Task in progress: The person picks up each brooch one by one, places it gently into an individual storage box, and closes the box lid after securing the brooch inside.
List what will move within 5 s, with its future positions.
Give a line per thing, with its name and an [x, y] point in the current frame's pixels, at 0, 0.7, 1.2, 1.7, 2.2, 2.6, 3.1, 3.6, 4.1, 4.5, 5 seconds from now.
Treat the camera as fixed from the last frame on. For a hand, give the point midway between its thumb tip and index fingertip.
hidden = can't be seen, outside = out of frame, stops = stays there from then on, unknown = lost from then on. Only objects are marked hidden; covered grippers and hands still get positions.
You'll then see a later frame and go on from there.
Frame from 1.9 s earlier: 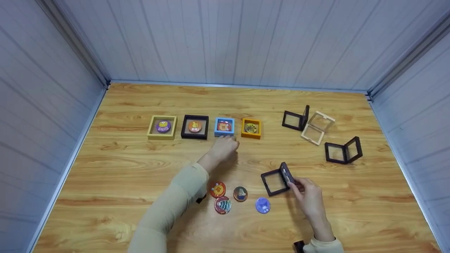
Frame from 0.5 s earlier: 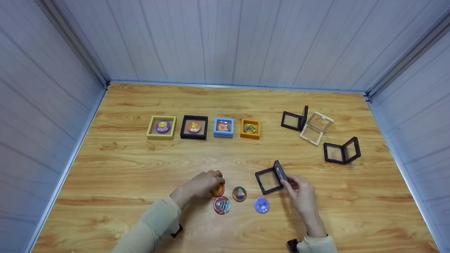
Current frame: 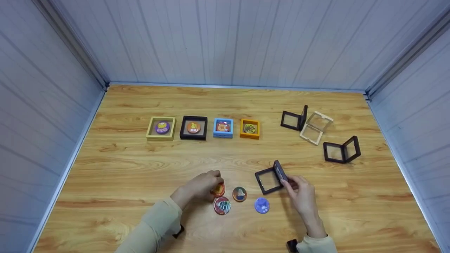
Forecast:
round red and orange brooch: [217, 189] [229, 181] [254, 180] [266, 180] stops
left hand: [217, 190] [229, 181] [252, 180] [264, 180] [269, 179] [268, 178] [268, 177] [256, 178] stops
right hand: [281, 178] [281, 178] [282, 178] [281, 178] [281, 178] [281, 178] [282, 178] [283, 178] [280, 180] [273, 182] [266, 187]

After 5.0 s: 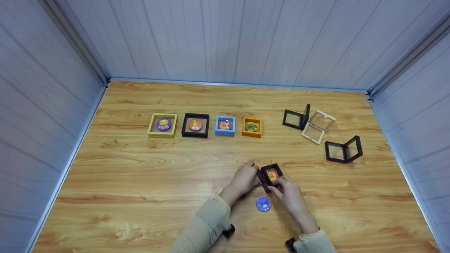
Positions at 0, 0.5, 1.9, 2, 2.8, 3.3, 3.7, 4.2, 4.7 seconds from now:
black hinged display box: [271, 176] [271, 176] [265, 176] [262, 174] [243, 162] [229, 161] [216, 160] [199, 161] [185, 161]
black hinged display box: [344, 150] [344, 150] [344, 150] [344, 150] [344, 151] [342, 150] [335, 153] [325, 160] [307, 162]
round red and orange brooch: [271, 176] [271, 176] [264, 175] [261, 173] [242, 162] [229, 160] [215, 160] [198, 161] [184, 160]
left hand: [257, 176] [258, 175] [252, 178] [250, 176] [234, 164] [221, 164] [209, 164] [194, 167] [181, 167]
right hand: [268, 185] [266, 189] [321, 153] [329, 150] [357, 152] [358, 150] [352, 151] [340, 158] [321, 159]

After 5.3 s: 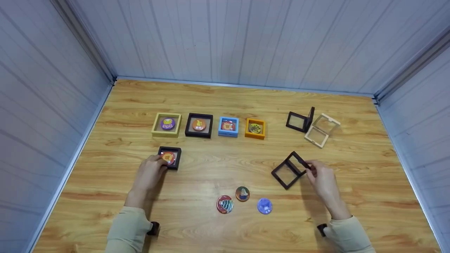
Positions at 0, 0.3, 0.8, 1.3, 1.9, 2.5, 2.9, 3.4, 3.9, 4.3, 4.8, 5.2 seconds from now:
black hinged display box: [168, 158] [162, 157] [154, 156] stops
black hinged display box: [291, 170] [283, 172] [273, 175] stops
round red and orange brooch: [168, 157] [162, 156] [153, 155] stops
round red brooch with striped tree: [225, 204] [225, 204] [225, 204] [225, 204] [225, 204] [225, 204] [225, 204] [225, 203] [239, 196] [250, 187] [264, 180] [266, 179]
left hand: [164, 164] [157, 163] [150, 162] [150, 160] [188, 171] [222, 197] [225, 204] [225, 201] [239, 195] [251, 185] [263, 178] [266, 178]
right hand: [304, 165] [296, 165] [285, 168] stops

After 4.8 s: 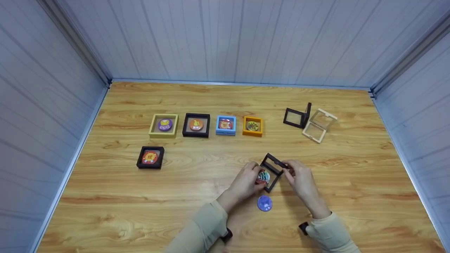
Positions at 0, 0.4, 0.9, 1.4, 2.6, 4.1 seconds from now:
right hand: [280, 165] [280, 165] [281, 165] [281, 165] [278, 168] [265, 187]

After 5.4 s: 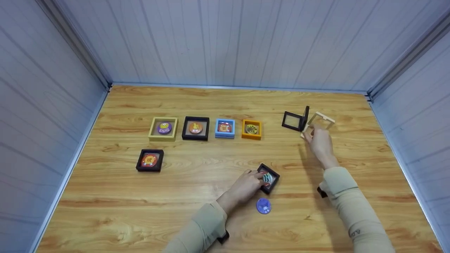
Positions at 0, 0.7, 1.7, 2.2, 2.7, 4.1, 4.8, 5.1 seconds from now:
black hinged display box: [266, 179] [256, 170] [223, 159] [205, 158] [194, 157] [181, 159] stops
black hinged display box: [295, 120] [295, 120] [291, 129] [288, 139] [282, 149] [262, 169] stops
round red brooch with striped tree: [266, 179] [256, 170] [223, 158] [205, 157] [194, 157] [181, 158] stops
left hand: [263, 183] [253, 172] [220, 162] [204, 162] [193, 162] [179, 164] [201, 170] [218, 177]
right hand: [304, 128] [301, 119] [301, 125] [298, 134] [292, 144] [273, 164] stops

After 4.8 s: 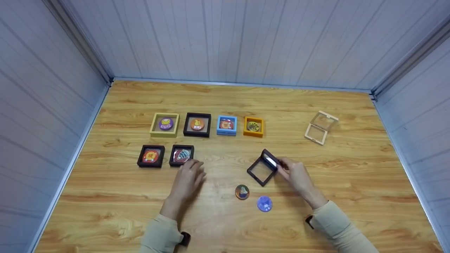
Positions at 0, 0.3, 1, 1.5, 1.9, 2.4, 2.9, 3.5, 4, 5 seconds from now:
round dark green and orange brooch: [242, 192] [242, 192] [242, 192] [243, 191] [244, 190] [251, 181] [261, 171] stops
left hand: [202, 167] [219, 174] [239, 187] [243, 189] [242, 188] [250, 177] [258, 169] [259, 167] [257, 168] [252, 171]

